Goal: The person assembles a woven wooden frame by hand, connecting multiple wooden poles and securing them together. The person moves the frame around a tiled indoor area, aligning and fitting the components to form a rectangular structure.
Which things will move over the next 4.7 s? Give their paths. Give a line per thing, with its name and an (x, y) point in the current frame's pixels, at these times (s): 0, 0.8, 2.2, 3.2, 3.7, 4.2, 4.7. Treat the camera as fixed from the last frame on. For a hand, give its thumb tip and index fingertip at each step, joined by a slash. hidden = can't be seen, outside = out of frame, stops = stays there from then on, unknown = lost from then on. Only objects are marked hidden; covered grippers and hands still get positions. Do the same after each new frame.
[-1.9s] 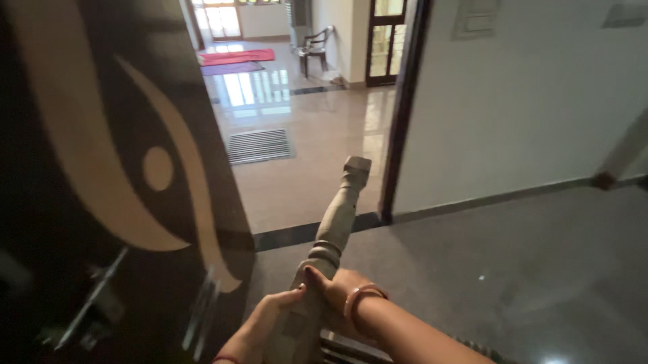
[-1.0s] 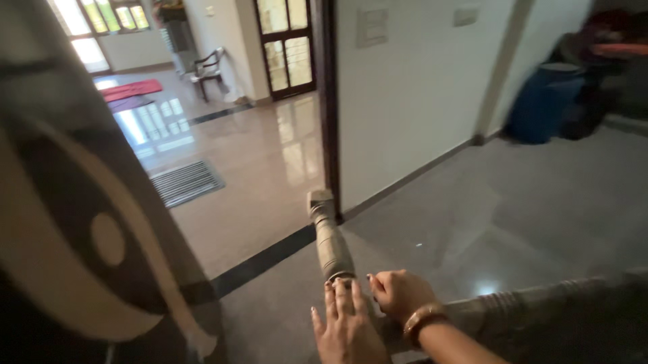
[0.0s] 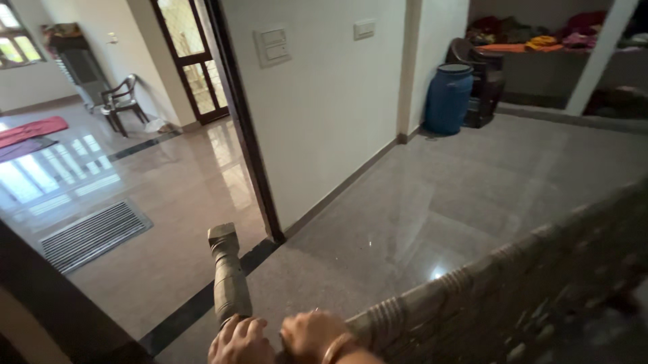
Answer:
woven wooden cot frame: (486, 308) outside outside outside outside outside outside
left hand: (263, 336)/(263, 321) (494, 236)/(493, 209) outside outside outside outside outside
right hand: (284, 330)/(292, 332) (498, 255)/(492, 217) outside outside outside outside outside

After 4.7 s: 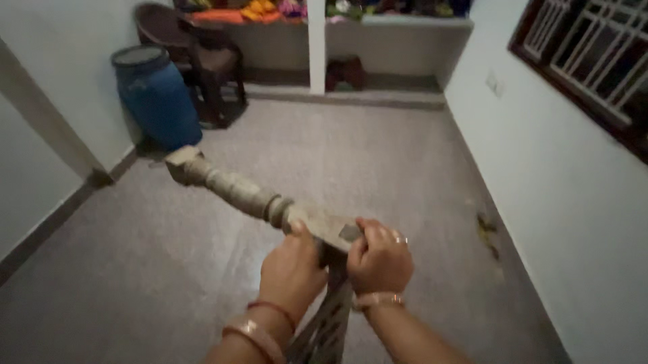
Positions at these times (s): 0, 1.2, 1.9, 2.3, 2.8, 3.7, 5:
woven wooden cot frame: (329, 283) (320, 137) (335, 155) (336, 140) (290, 124) (384, 151) (379, 128)
left hand: (321, 264)/(298, 229) (335, 141)/(311, 124) (328, 139)/(306, 122) (332, 133)/(308, 116) (313, 133)/(290, 119) (353, 118)/(342, 121) (367, 99)/(373, 116)
right hand: (366, 241)/(359, 225) (357, 118)/(348, 114) (346, 124)/(345, 117) (335, 128)/(326, 112) (320, 138)/(292, 126) (336, 113)/(330, 120) (332, 117)/(324, 125)

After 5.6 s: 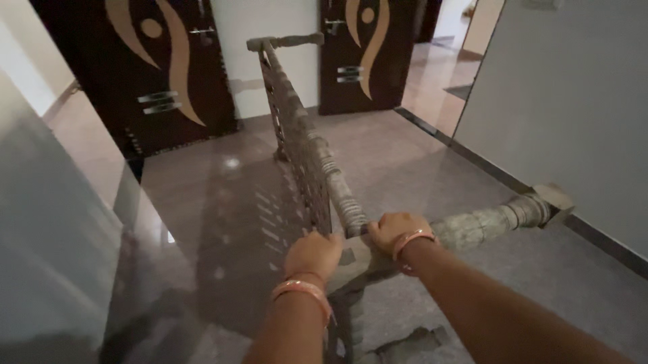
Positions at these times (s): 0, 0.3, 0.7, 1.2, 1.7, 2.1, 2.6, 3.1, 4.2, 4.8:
woven wooden cot frame: (309, 162) (282, 170) (277, 185) (359, 229) (371, 227) (351, 217) (337, 206) (344, 207) (433, 220) (463, 215)
left hand: (332, 232)/(321, 245) (297, 255)/(291, 266) (311, 294)/(306, 310) (431, 348)/(419, 361) outside (414, 349)/(401, 358) (475, 339)/(466, 318) (473, 323)/(457, 314) (435, 325)/(400, 305) (449, 327)/(410, 317)
right hand: (374, 222)/(386, 230) (345, 237)/(361, 245) (362, 278)/(379, 288) (474, 342)/(475, 330) (474, 330)/(478, 340) (474, 331)/(478, 336) (496, 337)/(500, 330) (476, 332)/(472, 315) (542, 353)/(497, 336) (576, 326)/(524, 309)

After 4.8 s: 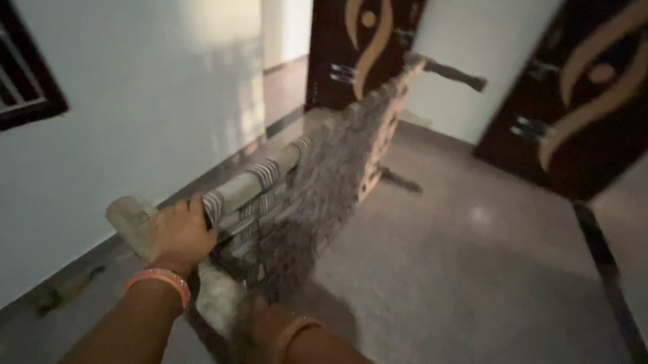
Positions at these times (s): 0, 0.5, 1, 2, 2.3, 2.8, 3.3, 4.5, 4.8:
woven wooden cot frame: (304, 192) (321, 176) (294, 182) (261, 205) (253, 204) (245, 186) (272, 194) (227, 186) (214, 178)
left hand: (216, 230)/(197, 194) (206, 230)/(197, 197) (201, 231)/(188, 202) (202, 221)/(176, 205) (190, 220)/(159, 200) (188, 215)/(163, 202) (204, 232)/(183, 215) (205, 213)/(201, 215) (190, 191)/(190, 197)
right hand: (278, 323)/(270, 281) (265, 261)/(249, 219) (236, 217)/(215, 194) (215, 221)/(195, 213) (202, 213)/(189, 206) (204, 209)/(191, 202) (223, 220)/(213, 213) (217, 207)/(216, 211) (206, 189)/(205, 195)

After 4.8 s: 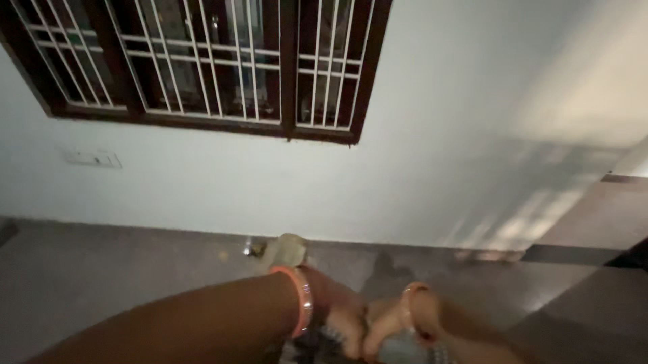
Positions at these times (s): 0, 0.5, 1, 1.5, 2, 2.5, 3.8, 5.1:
woven wooden cot frame: (395, 349) (400, 341) (417, 355) outside outside outside outside outside
left hand: (347, 354)/(348, 348) (348, 327)/(348, 319) (335, 335)/(335, 331) (339, 334)/(343, 312) outside/(556, 357) outside outside outside
right hand: (375, 352)/(372, 346) (367, 331)/(379, 321) (356, 342)/(363, 324) (389, 349)/(384, 303) outside outside outside outside

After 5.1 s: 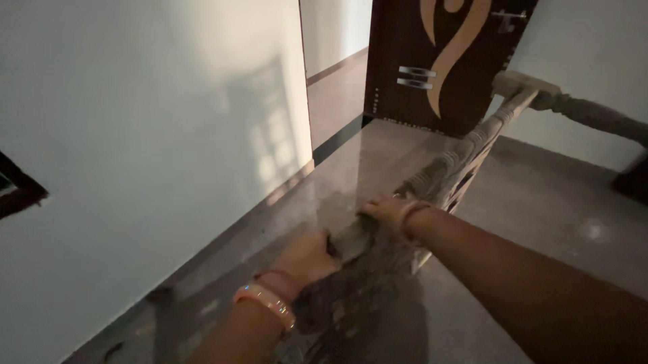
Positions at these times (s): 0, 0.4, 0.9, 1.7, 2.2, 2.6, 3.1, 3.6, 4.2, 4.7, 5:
woven wooden cot frame: (364, 268) (387, 250) (429, 198) (492, 142) (494, 144) (496, 142) (490, 141) (475, 140) (430, 122) (432, 127) (437, 120)
left hand: (340, 265)/(332, 249) (350, 254)/(333, 243) (413, 206)/(397, 196) (509, 117)/(516, 92) (528, 99)/(535, 82) (529, 101)/(532, 87) (521, 100)/(532, 86) (505, 96)/(516, 84) (442, 95)/(445, 79) (437, 95)/(440, 83) (446, 96)/(445, 78)
right hand: (388, 243)/(356, 216) (384, 247)/(356, 211) (429, 185)/(411, 176) (560, 129)/(570, 101) (526, 125)/(524, 109) (557, 127)/(566, 111) (553, 117)/(559, 109) (535, 116)/(539, 107) (468, 101)/(471, 98) (466, 100)/(469, 97) (463, 101)/(466, 96)

